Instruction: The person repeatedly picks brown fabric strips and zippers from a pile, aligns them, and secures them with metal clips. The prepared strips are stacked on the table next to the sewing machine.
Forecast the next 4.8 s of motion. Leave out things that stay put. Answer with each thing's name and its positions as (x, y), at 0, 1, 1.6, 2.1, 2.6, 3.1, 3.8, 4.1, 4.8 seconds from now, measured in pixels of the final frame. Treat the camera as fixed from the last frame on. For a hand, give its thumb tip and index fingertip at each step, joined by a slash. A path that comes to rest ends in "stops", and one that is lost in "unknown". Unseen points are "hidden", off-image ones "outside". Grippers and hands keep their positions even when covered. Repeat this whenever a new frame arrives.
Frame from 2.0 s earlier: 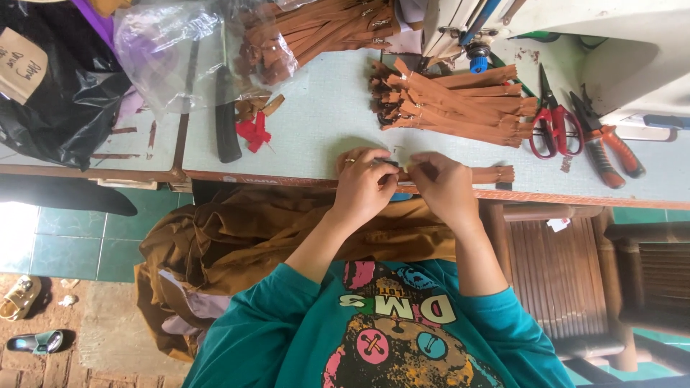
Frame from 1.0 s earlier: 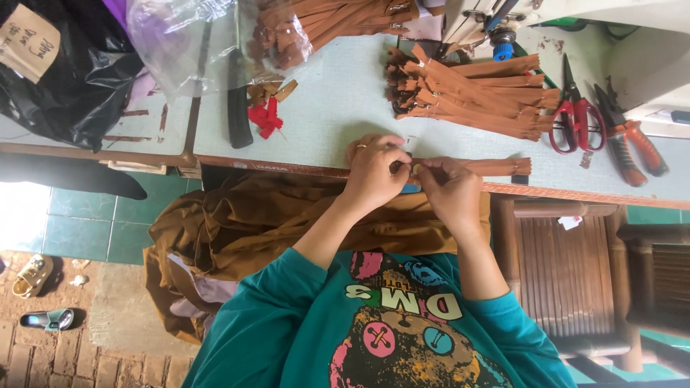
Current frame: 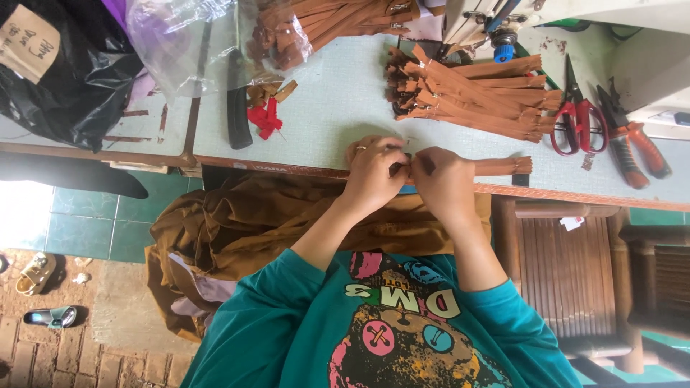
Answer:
brown zipper: (457, 167) (472, 116) stops
brown zipper: hidden hidden hidden (361, 1) (372, 67) (430, 154) (459, 167) stops
small pale tailor's chalk: hidden (514, 119) (490, 133) (485, 133) (490, 123) (461, 133) hidden hidden hidden
left hand: (404, 169)/(407, 165) (445, 108)/(446, 101) (372, 8)/outside outside (372, 63)/(359, 33) (416, 141)/(413, 138) (415, 166)/(413, 140) (411, 165)/(417, 163) (410, 166)/(418, 161)
right hand: (420, 160)/(419, 158) (525, 121)/(524, 123) (507, 132)/(501, 132) (498, 132)/(494, 129) (497, 129)/(493, 126) (465, 139)/(463, 129) (487, 186)/(490, 186) (489, 189)/(489, 191) (501, 189)/(498, 191)

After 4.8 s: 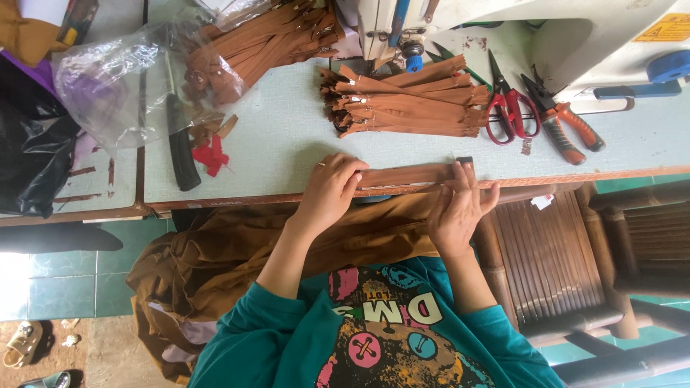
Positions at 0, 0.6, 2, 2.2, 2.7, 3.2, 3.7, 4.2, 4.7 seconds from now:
brown zipper: (405, 176) (405, 178) (408, 175) (407, 172) (408, 172) (407, 173) (411, 154) (410, 116) (410, 116)
small pale tailor's chalk: hidden hidden hidden hidden hidden (404, 164) (436, 147) (429, 122) (420, 137)
left hand: (358, 178)/(365, 173) (352, 185)/(354, 185) (352, 182)/(352, 178) (351, 182)/(352, 178) (352, 182)/(352, 177) (351, 182)/(347, 174) (371, 147)/(370, 147) (321, 70)/(315, 64) (279, 27)/(280, 11)
right hand: (447, 187)/(445, 189) (452, 186)/(449, 187) (360, 170)/(360, 168) (368, 162)/(367, 160) (356, 181)/(358, 178) (409, 164)/(405, 160) (443, 146)/(438, 147) (438, 123)/(434, 119) (428, 142)/(426, 134)

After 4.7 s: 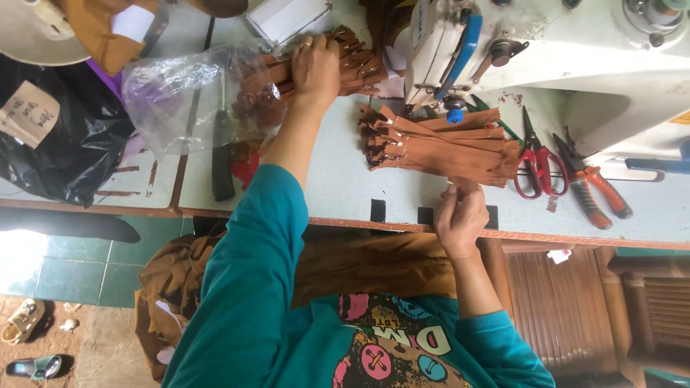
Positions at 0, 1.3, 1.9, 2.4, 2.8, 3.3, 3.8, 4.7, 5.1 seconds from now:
brown zipper: hidden (430, 227) (433, 215) (435, 216) (433, 217) (427, 216) stops
small pale tailor's chalk: (450, 184) (471, 192) (457, 212) (446, 228) (450, 228) (455, 220) (402, 211) (384, 219) (383, 222)
left hand: (328, 64)/(331, 51) (395, 226)/(407, 206) (397, 213)/(396, 212) (390, 215)/(391, 212) (388, 217)/(389, 218) (380, 215)/(380, 213) stops
right hand: (457, 190)/(455, 182) (475, 198)/(475, 197) (456, 221)/(457, 221) (448, 228)/(449, 230) (453, 228)/(453, 229) (459, 223)/(458, 223) (406, 210)/(406, 207) (391, 214)/(392, 212) (394, 218)/(390, 213)

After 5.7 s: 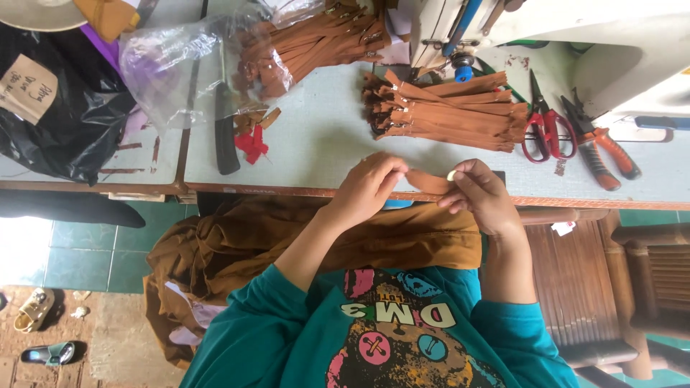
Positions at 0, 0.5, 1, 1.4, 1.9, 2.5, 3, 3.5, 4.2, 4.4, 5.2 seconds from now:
brown zipper: (431, 182) (461, 103) (465, 114) stops
brown zipper: hidden hidden hidden (341, 36) (381, 107) (430, 192) (441, 181) stops
small pale tailor's chalk: (452, 176) (488, 101) (481, 138) (479, 138) (461, 144) (442, 163) (450, 173) (457, 182) hidden hidden hidden
left hand: (400, 175)/(403, 171) (419, 102)/(421, 90) (357, 41)/(362, 42) (352, 29)/(355, 28) (377, 98)/(376, 81) (417, 194)/(416, 200) (403, 182)/(404, 185) (394, 188)/(395, 189) (392, 186)/(393, 185) stops
right hand: (460, 174)/(451, 173) (489, 104)/(491, 100) (489, 142)/(487, 141) (486, 142)/(487, 143) (471, 147)/(466, 142) (451, 165)/(443, 158) (486, 164)/(488, 163) (459, 184)/(461, 184) (478, 180)/(481, 179) (486, 177)/(489, 176) (406, 170)/(405, 167)

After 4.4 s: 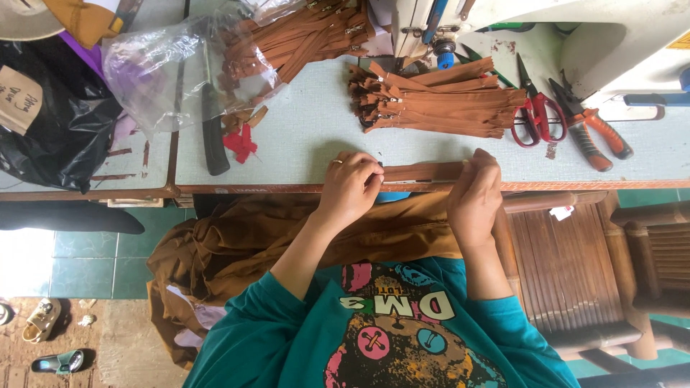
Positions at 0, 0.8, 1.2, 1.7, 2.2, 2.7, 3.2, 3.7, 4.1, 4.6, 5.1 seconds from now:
brown zipper: (427, 171) (427, 171) (427, 170) (429, 170) (433, 174) (451, 101) (458, 102) stops
brown zipper: hidden hidden hidden hidden hidden hidden (303, 40) (402, 115) (420, 188) (427, 169) (430, 171)
small pale tailor's chalk: hidden hidden hidden hidden (418, 165) (456, 108) (447, 131) (426, 133) hidden hidden hidden
left hand: (379, 179)/(379, 176) (375, 175)/(376, 174) (372, 175)/(375, 174) (372, 174)/(376, 171) (389, 163)/(392, 162) (373, 65)/(378, 57) (303, 35)/(309, 43) (393, 128)/(378, 85) (420, 155)/(431, 164) (399, 176)/(402, 172) (388, 178)/(391, 178)
right hand: (472, 165)/(475, 164) (393, 161)/(392, 159) (390, 159)/(387, 160) (387, 175)/(385, 173) (425, 163)/(416, 159) (465, 107)/(465, 89) (455, 133)/(453, 134) (437, 135)/(430, 131) (409, 153)/(399, 156) (459, 144)/(462, 141) (462, 173)/(462, 171)

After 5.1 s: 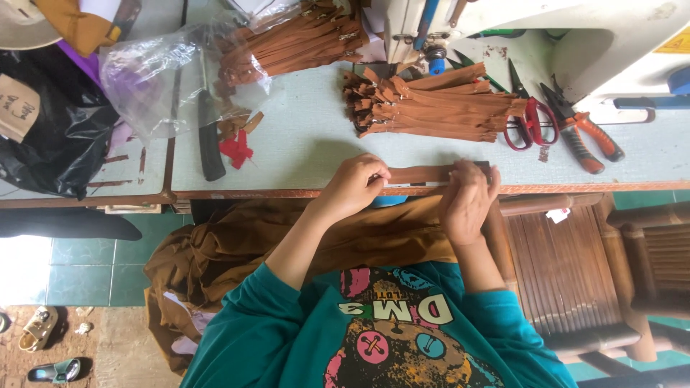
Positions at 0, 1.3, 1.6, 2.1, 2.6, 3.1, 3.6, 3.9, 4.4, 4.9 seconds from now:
brown zipper: (424, 175) (421, 175) (419, 173) (421, 174) (421, 173) (421, 172) (428, 169) (446, 102) (432, 103) (432, 103)
small pale tailor's chalk: hidden hidden hidden (380, 177) (393, 171) (406, 166) (419, 160) (475, 101) (458, 108) (436, 137)
left hand: (382, 182)/(385, 181) (369, 181)/(370, 181) (371, 179)/(371, 179) (371, 177)/(370, 174) (372, 177)/(370, 175) (370, 178)/(370, 174) (390, 160)/(395, 151) (413, 101)/(420, 92) (376, 81)/(380, 81) (329, 64)/(334, 46)
right hand: (455, 177)/(455, 174) (469, 179)/(468, 182) (476, 173)/(475, 175) (383, 168)/(384, 167) (383, 163)/(383, 161) (378, 176)/(378, 175) (429, 159)/(424, 156) (483, 101)/(484, 99) (465, 110)/(469, 112) (442, 142)/(445, 138)

